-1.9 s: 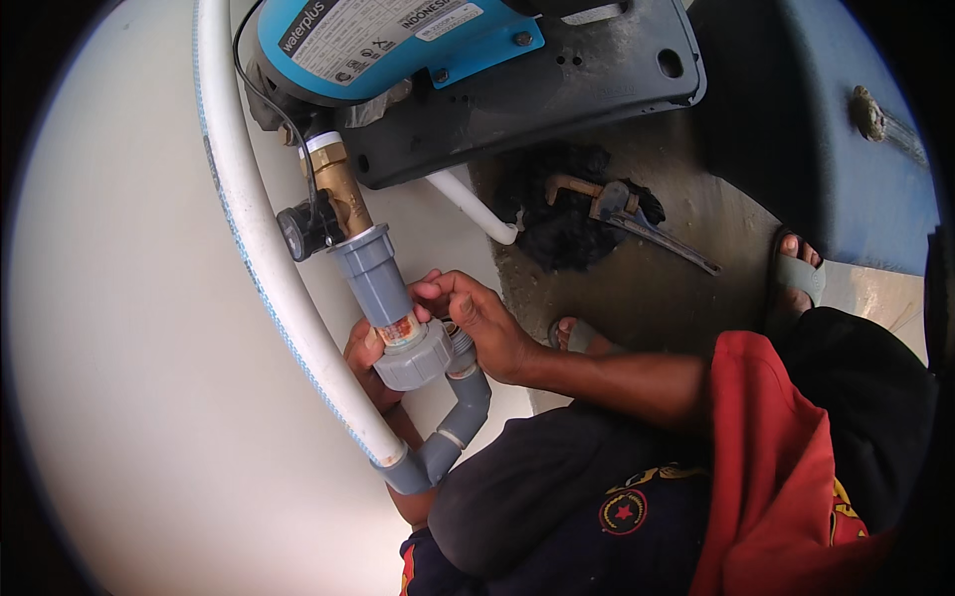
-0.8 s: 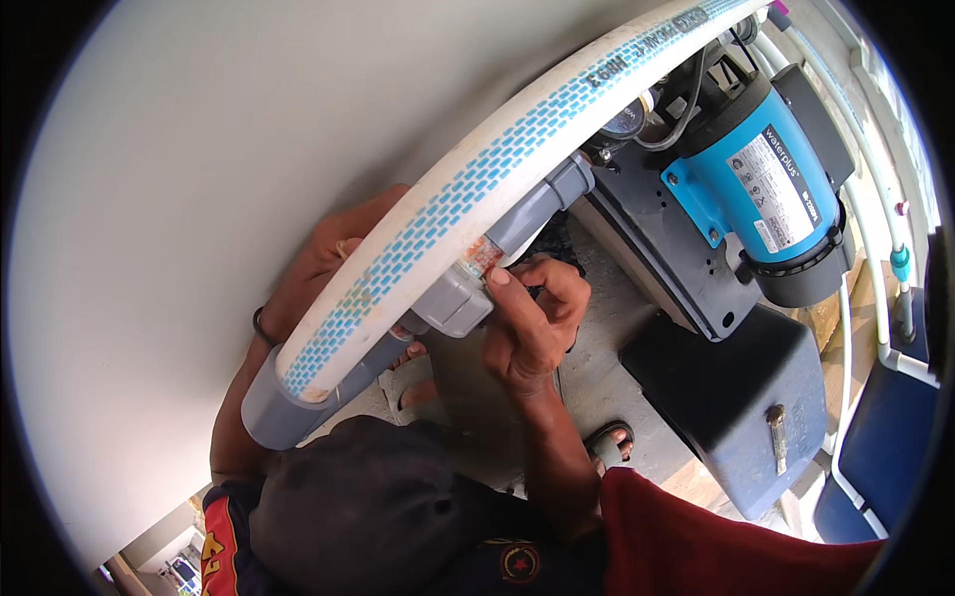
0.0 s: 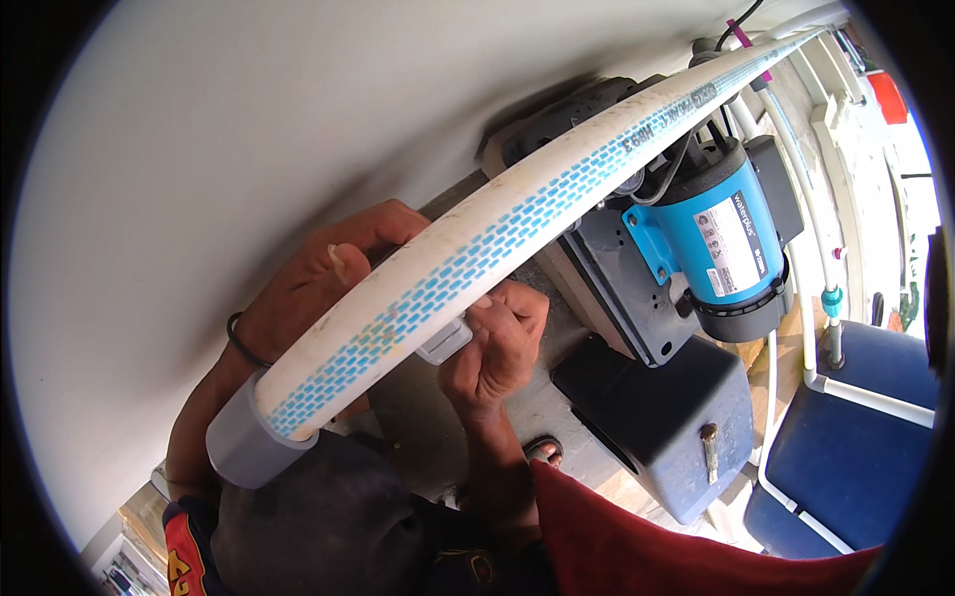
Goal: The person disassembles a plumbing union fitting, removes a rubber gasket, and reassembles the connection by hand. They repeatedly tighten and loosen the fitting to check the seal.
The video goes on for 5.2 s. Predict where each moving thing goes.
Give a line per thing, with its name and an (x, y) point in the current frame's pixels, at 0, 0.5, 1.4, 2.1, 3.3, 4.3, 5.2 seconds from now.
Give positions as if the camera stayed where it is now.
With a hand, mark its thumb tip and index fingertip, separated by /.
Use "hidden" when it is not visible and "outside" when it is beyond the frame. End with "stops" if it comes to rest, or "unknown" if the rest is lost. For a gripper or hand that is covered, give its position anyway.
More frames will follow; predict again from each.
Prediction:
grey PVC union nut: (445, 341) (446, 343) (429, 342) (421, 318) (394, 326) (394, 321) (329, 304)
left hand: (337, 249)/(442, 260) (368, 267)/(412, 273) (299, 310)/(354, 301) (319, 267)/(352, 262) (325, 261)/(352, 254) (284, 420)/(311, 344) (366, 361)/(285, 267)
right hand: (466, 307)/(470, 301) (497, 380)/(474, 263) (470, 336)/(442, 232) (505, 327)/(451, 249) (464, 343)/(415, 247) (427, 375)/(361, 231) (463, 304)/(454, 308)

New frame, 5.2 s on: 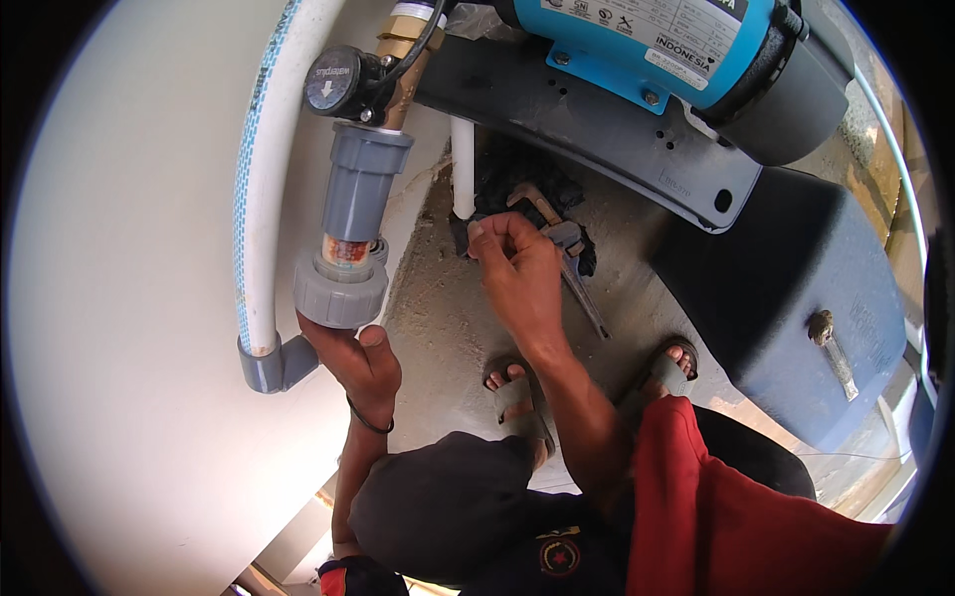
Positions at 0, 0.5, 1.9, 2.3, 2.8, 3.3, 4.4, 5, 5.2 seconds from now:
grey PVC union nut: (339, 294) (353, 266) (356, 263) (353, 271) (349, 281) (367, 264) (343, 303) (373, 275) (379, 265)
black rubber gasket: (464, 234) (432, 273) hidden hidden hidden hidden hidden hidden hidden
left hand: (365, 328)/(302, 283) (387, 359)/(302, 264) (419, 267)/(320, 230) (419, 275)/(327, 231) (417, 284)/(338, 252) (410, 291)/(315, 257) (354, 353)/(322, 267) (421, 310)/(319, 260) (420, 302)/(321, 256)
right hand: (470, 236)/(473, 241) (435, 252)/(445, 250) (347, 263)/(344, 231) (332, 274)/(342, 234) (314, 285)/(336, 242) (367, 264)/(371, 223) (418, 290)/(345, 288) (409, 277)/(408, 251) (414, 246)/(398, 246)

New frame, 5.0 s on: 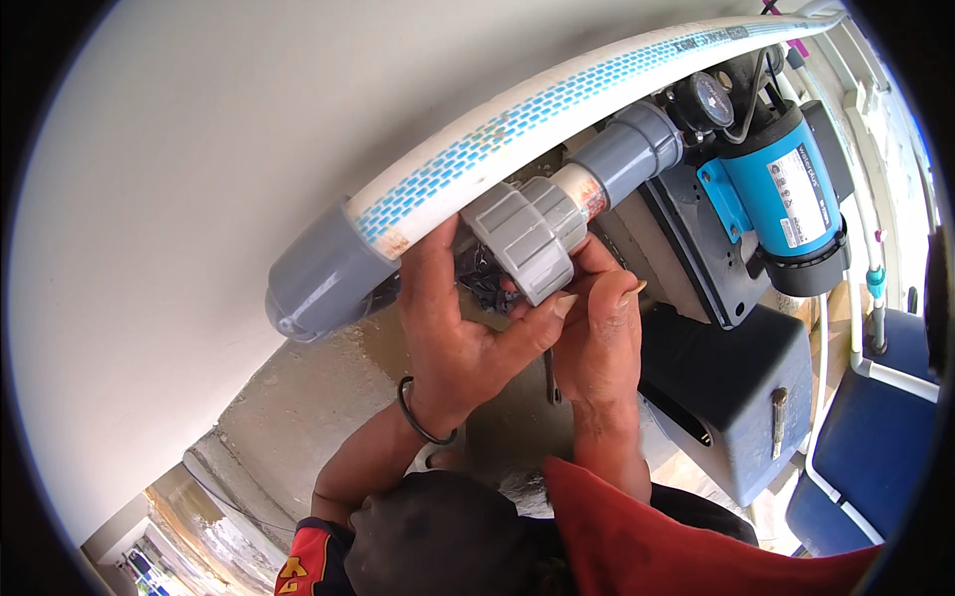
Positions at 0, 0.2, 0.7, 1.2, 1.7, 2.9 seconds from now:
grey PVC union nut: (521, 241) (542, 235) (558, 230) (550, 231) (513, 237) (444, 274)
left hand: (552, 305)/(459, 185) (582, 294)/(478, 182) (590, 295)/(485, 180) (580, 289)/(494, 180) (548, 289)/(461, 176) (428, 292)/(367, 241)
right hand: (625, 264)/(540, 239) (634, 240)/(549, 229) (668, 225)/(557, 203) (648, 224)/(539, 202) (582, 276)/(522, 239) (462, 337)/(493, 267)

